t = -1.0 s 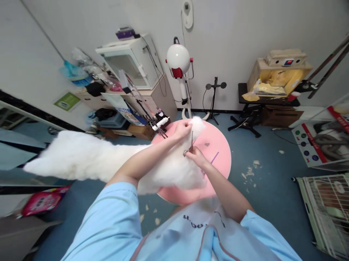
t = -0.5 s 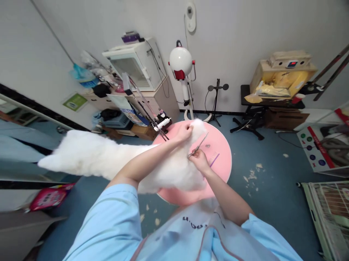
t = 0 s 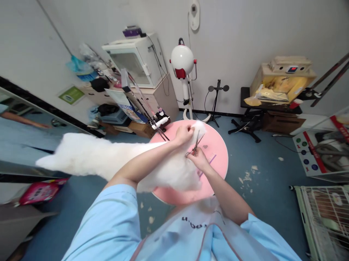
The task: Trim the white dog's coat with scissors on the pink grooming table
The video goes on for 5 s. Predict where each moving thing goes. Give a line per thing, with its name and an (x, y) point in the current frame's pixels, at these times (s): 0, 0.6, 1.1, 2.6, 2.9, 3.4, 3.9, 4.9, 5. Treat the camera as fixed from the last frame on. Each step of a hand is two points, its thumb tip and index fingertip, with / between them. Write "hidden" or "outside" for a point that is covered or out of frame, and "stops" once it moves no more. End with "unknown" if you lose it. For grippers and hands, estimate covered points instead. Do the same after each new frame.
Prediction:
metal grooming scissors: (197, 147) (199, 144) (203, 143) (196, 148) (185, 151) (193, 148) (199, 143) (205, 142) (205, 142)
fluffy white dog: (135, 161) (135, 162) (135, 162) (128, 163) (128, 163) (124, 164) (120, 169) stops

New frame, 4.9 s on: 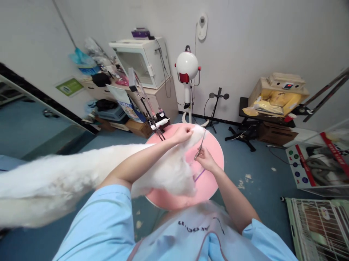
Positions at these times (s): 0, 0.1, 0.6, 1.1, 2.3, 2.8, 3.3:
metal grooming scissors: (203, 147) (204, 147) (223, 142) (222, 144) (216, 168) (216, 173) (216, 172)
fluffy white dog: (115, 165) (115, 166) (132, 165) (137, 167) (136, 164) (138, 170) (139, 167)
left hand: (191, 133)/(187, 134) (191, 133)/(187, 134) (198, 142)/(197, 146) (201, 165)/(200, 166) (201, 170)/(201, 170) (202, 173)/(201, 173) (204, 176)/(202, 175)

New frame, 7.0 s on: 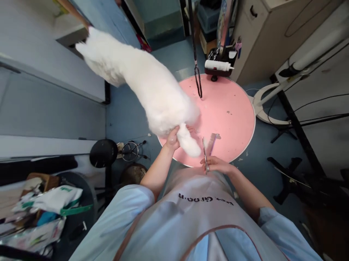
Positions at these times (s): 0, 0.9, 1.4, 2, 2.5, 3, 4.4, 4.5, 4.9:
metal grooming scissors: (206, 158) (204, 153) (202, 151) (198, 153) (198, 151) (188, 143) (185, 137) (187, 141) (187, 139)
fluffy white dog: (150, 86) (146, 78) (148, 75) (152, 85) (142, 79) (141, 80) (141, 82) (142, 81) (150, 83)
left hand: (179, 125)/(186, 126) (174, 119)/(181, 120) (179, 127)/(182, 128) (186, 140)/(189, 144) (185, 139)/(186, 147) (180, 135)/(179, 144) (183, 141)/(182, 144) (179, 143)/(180, 148) (179, 149)/(181, 152)
right hand: (205, 168)/(200, 163) (207, 164)/(198, 158) (204, 162)/(198, 155) (200, 165)/(196, 160) (197, 162)/(194, 157) (188, 153)/(185, 148) (183, 151)/(182, 146) (187, 155)/(184, 147) (183, 156)/(183, 149)

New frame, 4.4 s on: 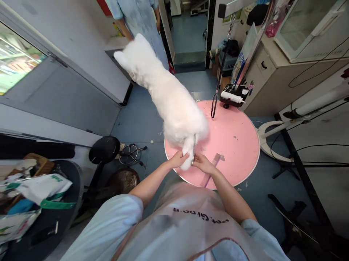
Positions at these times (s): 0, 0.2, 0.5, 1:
fluffy white dog: (170, 98) (172, 98) (179, 100) (181, 100)
left hand: (192, 154)/(188, 158) (189, 155)/(187, 161) (189, 161)/(188, 165) (193, 163)/(190, 168)

